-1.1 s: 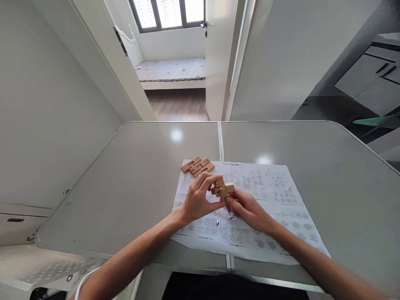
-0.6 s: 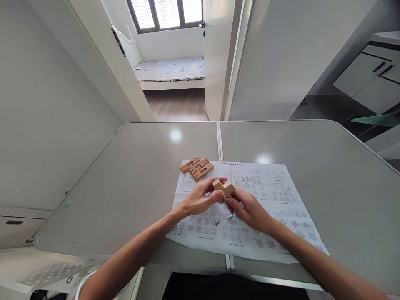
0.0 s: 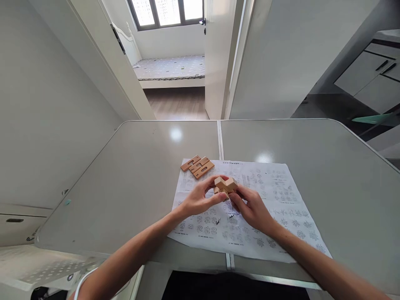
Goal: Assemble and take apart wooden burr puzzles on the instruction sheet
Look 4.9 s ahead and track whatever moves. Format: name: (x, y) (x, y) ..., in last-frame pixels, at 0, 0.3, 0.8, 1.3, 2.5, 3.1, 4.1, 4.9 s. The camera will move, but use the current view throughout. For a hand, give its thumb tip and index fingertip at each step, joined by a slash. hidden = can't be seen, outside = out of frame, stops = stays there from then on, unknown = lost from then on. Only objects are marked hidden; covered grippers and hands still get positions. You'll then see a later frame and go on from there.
light wooden burr puzzle: (224, 186) (224, 186) (225, 186) (227, 185) (231, 184) (227, 196) (226, 195) (224, 194)
left hand: (227, 195)/(230, 180) (227, 195)/(230, 181) (221, 186)/(229, 189) (221, 180)/(224, 181) (230, 192)/(227, 185) (237, 214)/(234, 192) (238, 211)/(232, 190) (233, 207)/(231, 183)
right hand: (231, 193)/(235, 204) (230, 193)/(233, 204) (231, 190)/(227, 201) (236, 181)/(226, 182) (238, 184)/(240, 196) (232, 198)/(239, 205) (231, 196)/(237, 204) (232, 197)/(231, 200)

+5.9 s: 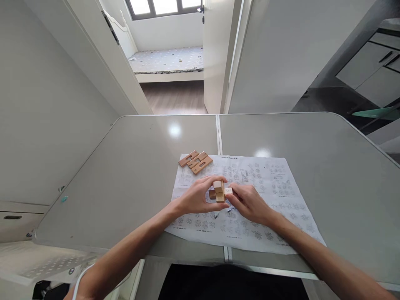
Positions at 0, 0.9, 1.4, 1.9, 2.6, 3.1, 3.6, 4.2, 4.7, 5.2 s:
light wooden burr puzzle: (220, 192) (221, 188) (224, 184) (220, 185) (224, 185) (223, 184) (222, 187) (224, 187) (225, 191) (225, 192)
left hand: (230, 208)/(227, 183) (229, 202)/(229, 180) (234, 206)/(228, 176) (225, 191)/(222, 175) (230, 204)/(227, 172) (230, 202)/(227, 178) (221, 183)/(225, 179) (222, 182)/(224, 177) (223, 186)/(225, 182) (223, 189)/(224, 186)
right hand: (227, 194)/(238, 202) (228, 192)/(237, 199) (233, 182)/(233, 196) (230, 183)/(225, 185) (230, 189)/(234, 197) (227, 192)/(228, 198) (226, 193)/(228, 198) (223, 195)/(222, 184) (223, 197)/(221, 188) (223, 198)/(220, 194)

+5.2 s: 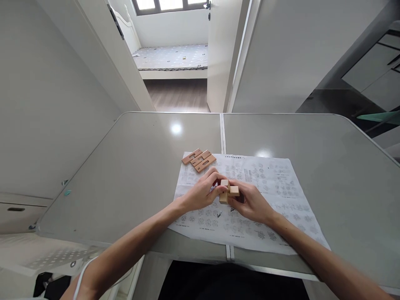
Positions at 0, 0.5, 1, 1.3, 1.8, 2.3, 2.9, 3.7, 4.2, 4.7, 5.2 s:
light wooden burr puzzle: (228, 191) (229, 190) (231, 187) (230, 189) (226, 182) (224, 187) (225, 190) (229, 192) (229, 193) (227, 188) (226, 189)
left hand: (227, 187)/(227, 184) (229, 188)/(231, 180) (228, 189)/(230, 179) (227, 181)/(228, 182) (233, 194)/(229, 176) (232, 200)/(230, 177) (236, 205)/(232, 184) (230, 190)/(233, 182) (226, 184)/(233, 181) (229, 183)/(234, 179) (227, 180)/(233, 179)
right hand: (226, 196)/(223, 192) (228, 192)/(224, 186) (237, 186)/(234, 185) (236, 186)/(233, 186) (242, 178)/(237, 178) (227, 194)/(235, 198) (223, 197)/(232, 200) (224, 194)/(233, 199) (225, 192)/(235, 199) (231, 183)/(235, 197) (229, 183)/(232, 196)

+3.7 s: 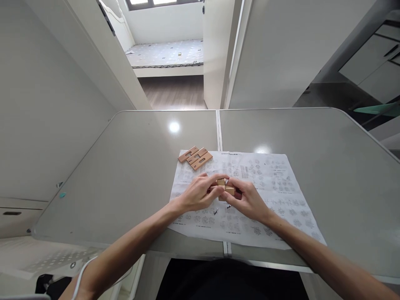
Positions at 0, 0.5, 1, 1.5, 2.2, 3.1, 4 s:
light wooden burr puzzle: (225, 190) (225, 191) (223, 186) (222, 186) (223, 188) (219, 182) (222, 197)
left hand: (226, 188)/(230, 180) (222, 182)/(229, 178) (225, 181)/(230, 177) (223, 178)/(229, 176) (222, 177)/(229, 176) (221, 192)/(224, 184) (234, 215)/(230, 185)
right hand: (220, 192)/(229, 197) (221, 190)/(232, 197) (226, 180)/(231, 195) (225, 181)/(228, 194) (225, 180)/(230, 194) (227, 182)/(229, 199) (230, 194)/(230, 206)

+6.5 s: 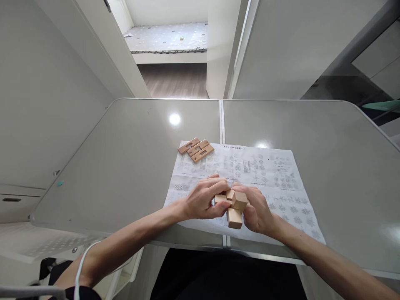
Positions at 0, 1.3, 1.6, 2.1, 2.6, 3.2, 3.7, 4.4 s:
light wooden burr puzzle: (233, 206) (223, 193) (221, 195) (226, 196) (223, 187) (227, 176) (228, 183) (224, 187)
left hand: (232, 209)/(224, 201) (230, 216)/(232, 191) (226, 217)/(233, 192) (233, 233)/(246, 181) (234, 202)/(239, 177) (229, 181)/(233, 171) (226, 184)/(234, 181) (223, 190)/(231, 187)
right hand: (243, 206)/(230, 204) (224, 205)/(234, 215) (223, 207)/(233, 218) (230, 195)/(238, 211) (228, 198)/(234, 203) (234, 188)/(237, 187) (231, 189)/(233, 187) (228, 192)/(230, 192)

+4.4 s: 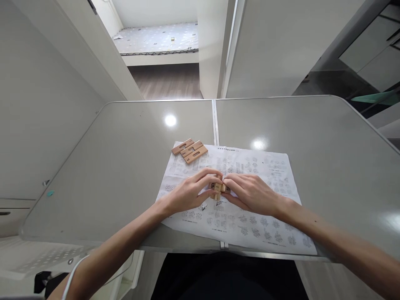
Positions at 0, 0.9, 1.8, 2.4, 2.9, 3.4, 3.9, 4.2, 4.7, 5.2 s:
light wooden burr puzzle: (219, 188) (217, 188) (215, 182) (219, 180) (217, 181) (219, 181) (227, 175) (225, 177) (223, 179) (222, 180)
left hand: (217, 192)/(225, 188) (217, 190)/(224, 185) (222, 201)/(222, 171) (220, 188)/(221, 170) (220, 187)/(222, 172) (215, 184)/(223, 172) (206, 168)/(202, 168) (207, 169)/(200, 174) (206, 170)/(200, 171) (211, 180)/(212, 167)
right hand: (222, 193)/(225, 193) (225, 190)/(224, 193) (223, 187)/(219, 182) (226, 184)/(222, 179) (226, 185)/(220, 181) (226, 183)/(223, 179) (233, 178)/(230, 175) (231, 180)/(230, 176) (229, 182)/(229, 177) (227, 183)/(226, 177)

